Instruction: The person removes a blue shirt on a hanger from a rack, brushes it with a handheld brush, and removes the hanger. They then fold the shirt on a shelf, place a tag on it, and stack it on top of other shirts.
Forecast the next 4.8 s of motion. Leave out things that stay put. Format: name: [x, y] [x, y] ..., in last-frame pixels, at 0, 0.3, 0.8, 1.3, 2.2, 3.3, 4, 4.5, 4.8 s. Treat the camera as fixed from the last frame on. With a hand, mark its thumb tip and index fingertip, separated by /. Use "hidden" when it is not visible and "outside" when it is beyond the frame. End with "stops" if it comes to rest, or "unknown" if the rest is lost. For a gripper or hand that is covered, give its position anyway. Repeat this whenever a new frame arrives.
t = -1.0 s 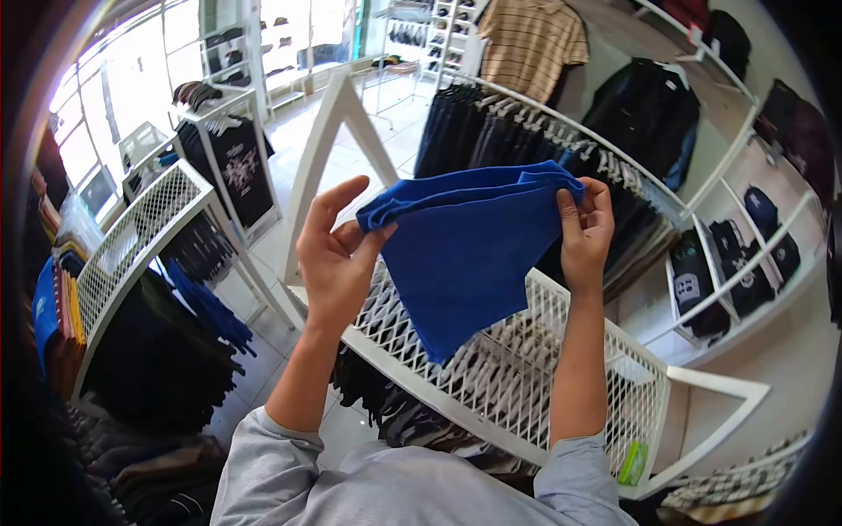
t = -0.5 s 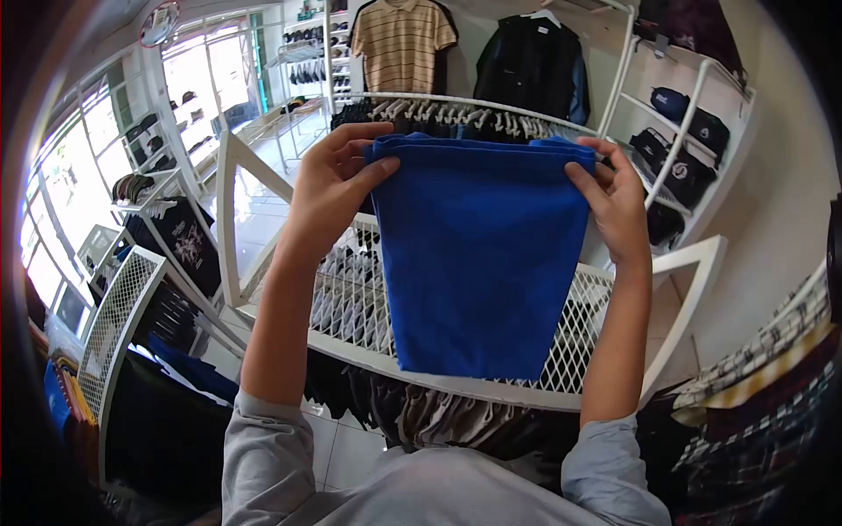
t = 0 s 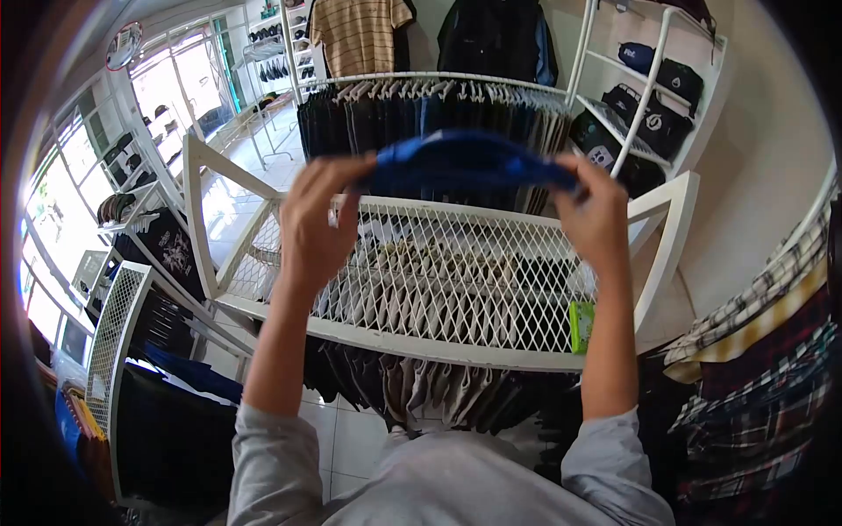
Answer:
blue T-shirt with white globe logo: [463, 160] [440, 287] [443, 291] [439, 295] [435, 295] [434, 300] [434, 295] [437, 298] [437, 301]
white paper tag: hidden [422, 330] [419, 334] [419, 334] [455, 295] [462, 315] stops
left hand: [352, 188]/[371, 158] [382, 366]/[393, 347] [391, 372]/[390, 352] [371, 353]/[362, 345] [382, 356]/[375, 356] [414, 240]/[391, 220] [391, 223]/[385, 220] [403, 230]/[374, 206] [397, 258]/[362, 241]
right hand: [553, 190]/[554, 164] [509, 354]/[503, 336] [489, 368]/[497, 349] [496, 355]/[501, 347] [469, 305]/[474, 309] [454, 229]/[477, 216] [470, 212]/[476, 212] [461, 238]/[483, 229] [468, 261]/[487, 256]

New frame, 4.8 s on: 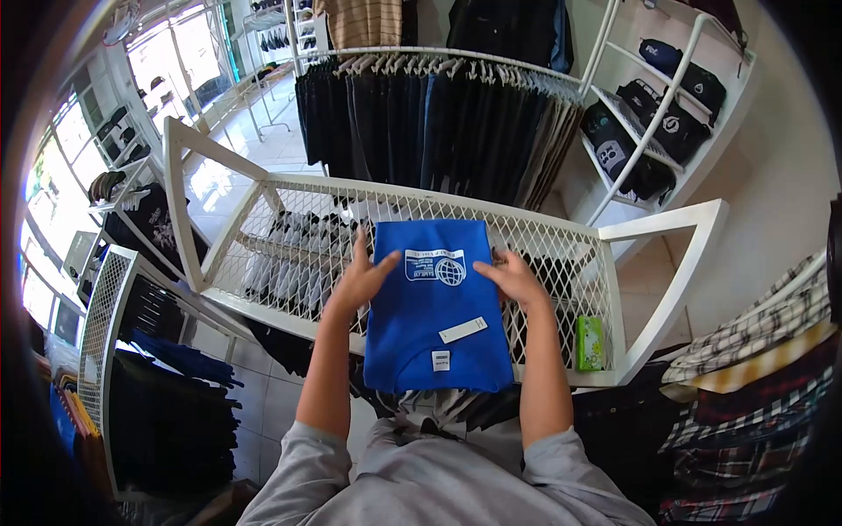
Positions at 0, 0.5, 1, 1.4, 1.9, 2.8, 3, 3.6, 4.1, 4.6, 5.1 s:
blue T-shirt with white globe logo: [437, 305] [431, 333] [323, 391] [162, 450] hidden hidden hidden [75, 424] hidden hidden hidden
white paper tag: [463, 330] [460, 366] [363, 417] [185, 465] [94, 458] hidden hidden hidden hidden hidden hidden
left hand: [396, 256]/[357, 234] [395, 322]/[388, 323] [277, 375]/[285, 350] [143, 454]/[141, 426] unknown
right hand: [473, 265]/[493, 256] [469, 333]/[484, 321] [372, 365]/[368, 357] [172, 420]/[174, 413] unknown

